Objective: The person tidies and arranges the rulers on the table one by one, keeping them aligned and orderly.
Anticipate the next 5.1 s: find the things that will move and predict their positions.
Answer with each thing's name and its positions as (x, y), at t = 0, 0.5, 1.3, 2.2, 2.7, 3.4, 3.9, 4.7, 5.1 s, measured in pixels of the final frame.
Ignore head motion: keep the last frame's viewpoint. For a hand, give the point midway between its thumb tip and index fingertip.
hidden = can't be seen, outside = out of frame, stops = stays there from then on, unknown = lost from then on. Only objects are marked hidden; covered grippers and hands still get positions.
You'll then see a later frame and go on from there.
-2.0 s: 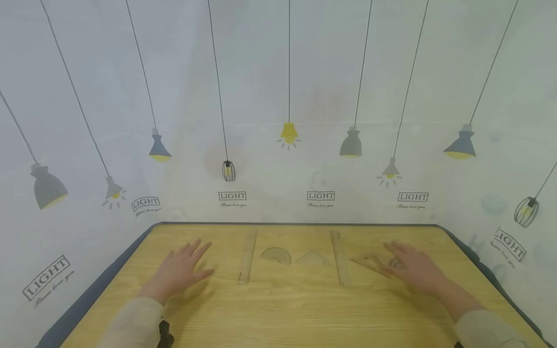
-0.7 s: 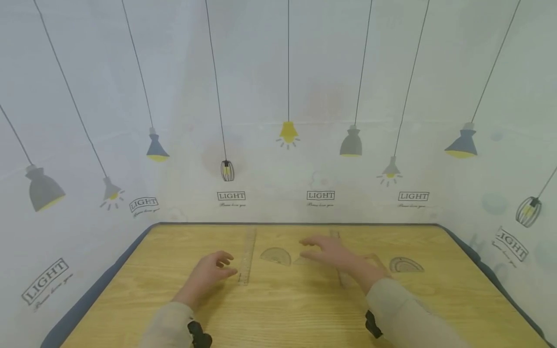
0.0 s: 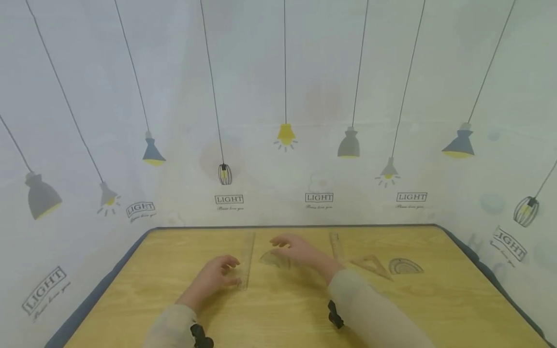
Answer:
clear straight ruler: (246, 261) (246, 261) (246, 261) (247, 260) (249, 258) (252, 254) (244, 261) (235, 278) (232, 294)
left hand: (244, 267) (243, 273) (243, 272) (242, 271) (243, 269) (245, 272) (240, 281) (232, 296) (226, 315)
right hand: (272, 242) (261, 236) (255, 234) (255, 232) (260, 231) (264, 223) (254, 223) (244, 239) (244, 251)

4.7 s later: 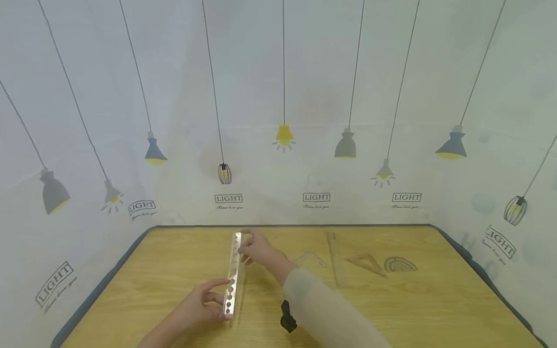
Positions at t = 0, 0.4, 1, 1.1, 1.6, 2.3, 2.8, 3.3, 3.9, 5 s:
clear straight ruler: (233, 274) (231, 288) (225, 300) (223, 302) (222, 306) (221, 308) (226, 297) stops
left hand: (231, 292) (224, 311) (215, 322) (218, 321) (216, 324) (215, 325) (225, 311) (246, 300) (276, 287) (318, 259)
right hand: (243, 237) (242, 249) (238, 258) (240, 258) (235, 264) (234, 264) (238, 265) (257, 263) (287, 256) (333, 262)

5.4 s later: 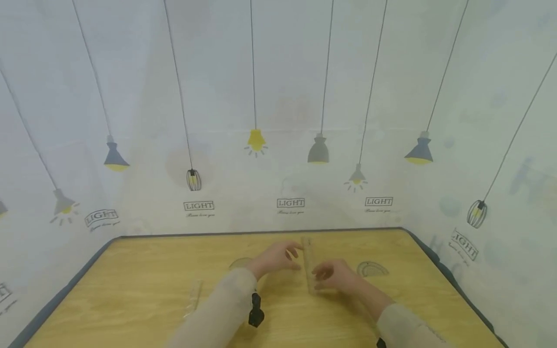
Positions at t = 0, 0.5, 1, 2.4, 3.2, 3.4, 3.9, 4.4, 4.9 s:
clear straight ruler: (309, 265) (309, 265) (309, 265) (310, 263) (303, 261) (302, 263) (290, 268) (273, 279) (258, 292)
left hand: (301, 254) (304, 242) (305, 242) (305, 238) (296, 232) (295, 233) (285, 238) (268, 247) (258, 254)
right hand: (312, 274) (316, 280) (315, 279) (315, 273) (309, 265) (308, 267) (295, 273) (278, 284) (264, 296)

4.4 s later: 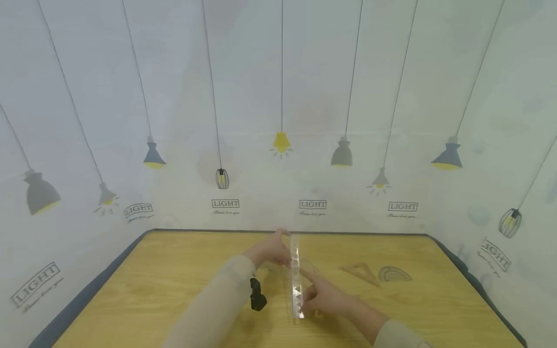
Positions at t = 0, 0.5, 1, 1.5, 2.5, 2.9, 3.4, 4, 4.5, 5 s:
clear straight ruler: (297, 276) (282, 287) (262, 298) (243, 306) (230, 311) stops
left hand: (290, 245) (281, 252) (268, 255) (253, 257) (237, 264) (237, 268) (236, 267) (239, 259) (245, 258) (254, 254)
right hand: (300, 281) (287, 292) (269, 303) (253, 306) (238, 312) (235, 312) (235, 314) (237, 310) (250, 292) (269, 268)

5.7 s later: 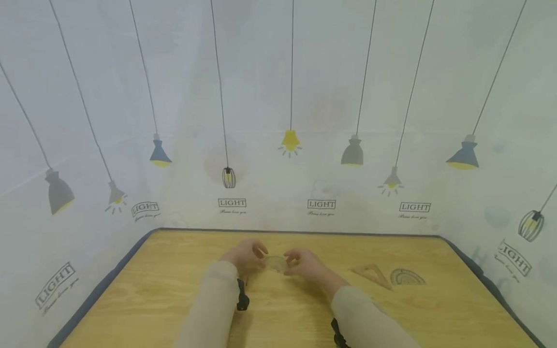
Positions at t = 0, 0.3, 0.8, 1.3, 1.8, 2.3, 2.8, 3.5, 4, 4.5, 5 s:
clear protractor: (276, 264) (277, 264) (276, 264) (276, 264) (276, 263) (278, 262) (277, 260) (281, 273) (282, 287) (281, 303) (273, 320)
left hand: (268, 256) (269, 259) (269, 258) (268, 259) (268, 260) (271, 257) (273, 256) (275, 268) (275, 276) (274, 293) (266, 310)
right hand: (284, 260) (286, 258) (284, 260) (284, 261) (283, 259) (286, 258) (285, 253) (289, 266) (291, 277) (289, 292) (281, 307)

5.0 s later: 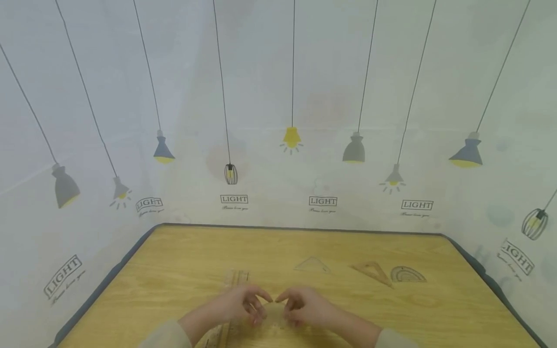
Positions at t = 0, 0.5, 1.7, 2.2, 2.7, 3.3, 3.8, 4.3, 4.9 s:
clear protractor: (273, 314) (269, 329) (263, 341) (264, 342) (265, 343) (272, 343) (272, 343) (272, 343) hidden
left hand: (266, 305) (261, 318) (259, 332) (258, 333) (261, 326) (286, 313) (314, 308) (337, 300) (372, 290)
right hand: (281, 302) (277, 316) (275, 330) (275, 331) (277, 331) (301, 323) (324, 308) (357, 300) (388, 287)

